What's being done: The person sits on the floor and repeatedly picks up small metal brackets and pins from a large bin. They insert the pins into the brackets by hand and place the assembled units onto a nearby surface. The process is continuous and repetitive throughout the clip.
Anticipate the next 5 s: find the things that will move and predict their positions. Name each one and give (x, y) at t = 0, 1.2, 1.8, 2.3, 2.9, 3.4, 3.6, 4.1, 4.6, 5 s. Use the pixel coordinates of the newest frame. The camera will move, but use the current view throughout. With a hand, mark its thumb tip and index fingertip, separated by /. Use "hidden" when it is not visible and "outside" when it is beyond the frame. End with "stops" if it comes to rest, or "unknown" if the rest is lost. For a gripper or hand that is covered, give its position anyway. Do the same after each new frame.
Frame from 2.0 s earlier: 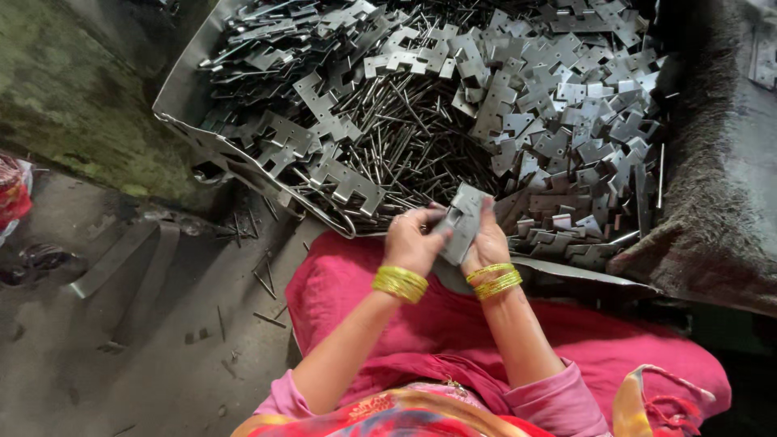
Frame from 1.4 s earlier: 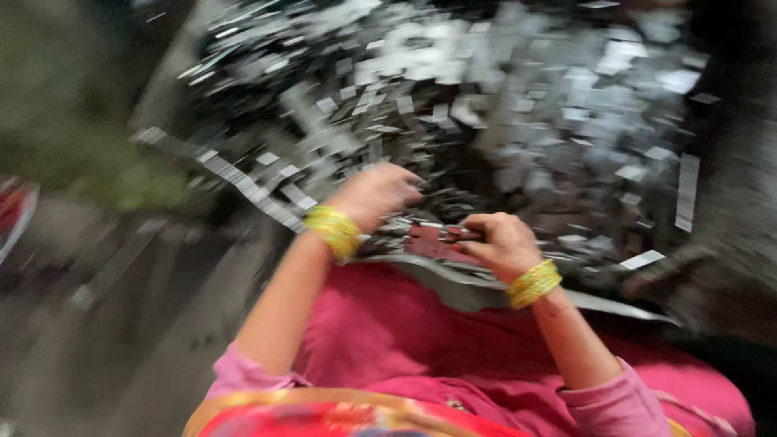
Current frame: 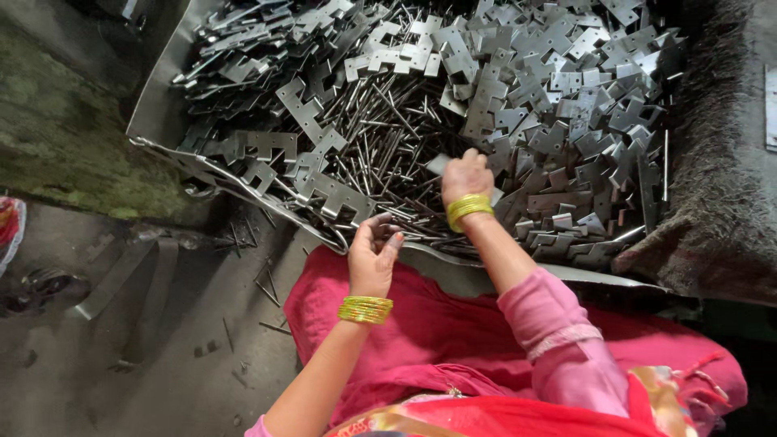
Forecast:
notched steel hinge leaf: (442, 166) (472, 257) (477, 241) (402, 264) (770, 188) outside stops
notched steel hinge leaf: hidden (445, 239) (460, 248) (411, 256) (738, 186) (776, 171) outside outside outside hidden
notched steel hinge leaf: (338, 195) (338, 195) (338, 195) (338, 195) (366, 202) (427, 185) (444, 197) (434, 183) (597, 158) (482, 189)
left hand: (401, 232)/(390, 214) (465, 192)/(462, 196) (489, 197)/(488, 180) (399, 270)/(401, 257) (384, 219)/(362, 195) (433, 223)/(417, 181) (436, 220)/(423, 189) (402, 207)/(390, 194) (437, 135)/(436, 129) (440, 147)/(437, 120)
right hand: (446, 171)/(458, 168) (466, 229)/(457, 226) (500, 208)/(475, 195) (436, 228)/(446, 193) (711, 205)/(739, 199) (690, 156)/(717, 148) (533, 206)/(529, 197) (434, 192)/(459, 183) (586, 162)/(592, 139) (488, 193)/(491, 194)

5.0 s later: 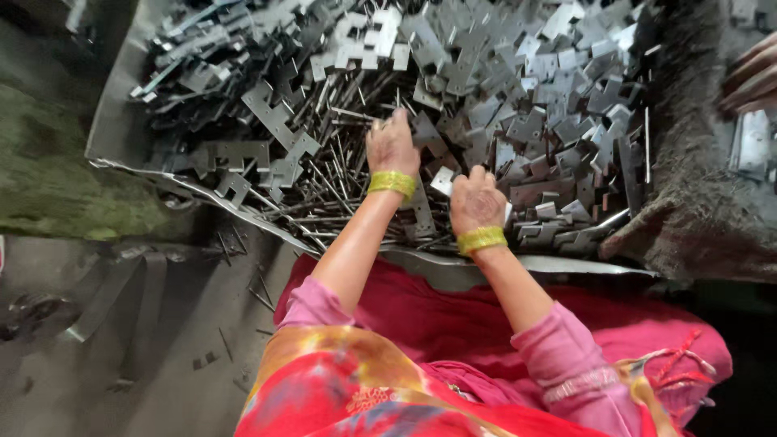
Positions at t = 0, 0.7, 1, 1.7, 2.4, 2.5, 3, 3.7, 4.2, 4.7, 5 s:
notched steel hinge leaf: (452, 185) (485, 209) (466, 211) (395, 240) outside (770, 108) (770, 108) (770, 108) (770, 108) hidden hidden
notched steel hinge leaf: hidden (414, 180) (451, 192) (388, 238) outside outside outside outside outside hidden hidden
notched steel hinge leaf: (289, 161) (289, 161) (289, 161) (289, 161) (288, 182) (316, 184) (472, 196) (564, 187) (505, 230) (501, 217) (506, 213)
notched steel hinge leaf: hidden hidden hidden hidden hidden hidden hidden hidden (424, 198) (491, 222) (499, 215)
left hand: (409, 144)/(403, 116) (405, 188)/(389, 177) (437, 191)/(437, 185) (382, 230)/(382, 223) (322, 177)/(298, 161) (320, 152)/(294, 142) (411, 236)/(413, 231) (490, 139)/(478, 125) (392, 193)/(395, 169) (488, 178)/(487, 173) (483, 203)/(457, 179)
right hand: (459, 188)/(463, 188) (475, 194)/(477, 186) (486, 186)/(465, 184) (412, 242)/(415, 225) outside (717, 112)/(736, 105) (469, 175)/(459, 160) (538, 183)/(556, 185) (497, 213)/(494, 200) (529, 188)/(498, 180) (503, 198)/(490, 189)

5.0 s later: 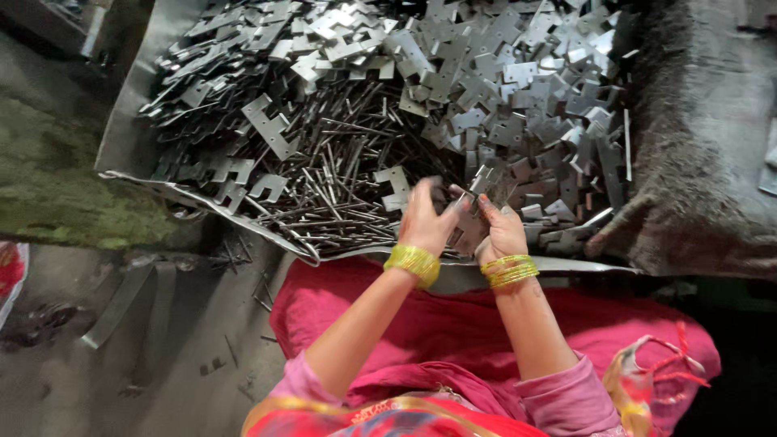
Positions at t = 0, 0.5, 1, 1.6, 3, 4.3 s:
notched steel hinge leaf: (481, 209) (383, 261) (706, 129) (687, 132) stops
notched steel hinge leaf: (470, 209) (362, 263) (724, 125) (699, 135) stops
notched steel hinge leaf: (270, 126) (270, 126) (276, 118) (402, 220) (436, 180) (431, 236)
left hand: (462, 201)/(435, 179) (380, 225)/(380, 211) (295, 141)/(280, 146) (389, 202)/(394, 201) (326, 210)/(335, 202) (411, 235)/(415, 218)
right hand: (482, 196)/(470, 188) (420, 259)/(417, 241) (699, 140)/(759, 131) (397, 238)/(394, 204) (425, 179)/(425, 179) (449, 226)/(452, 195)

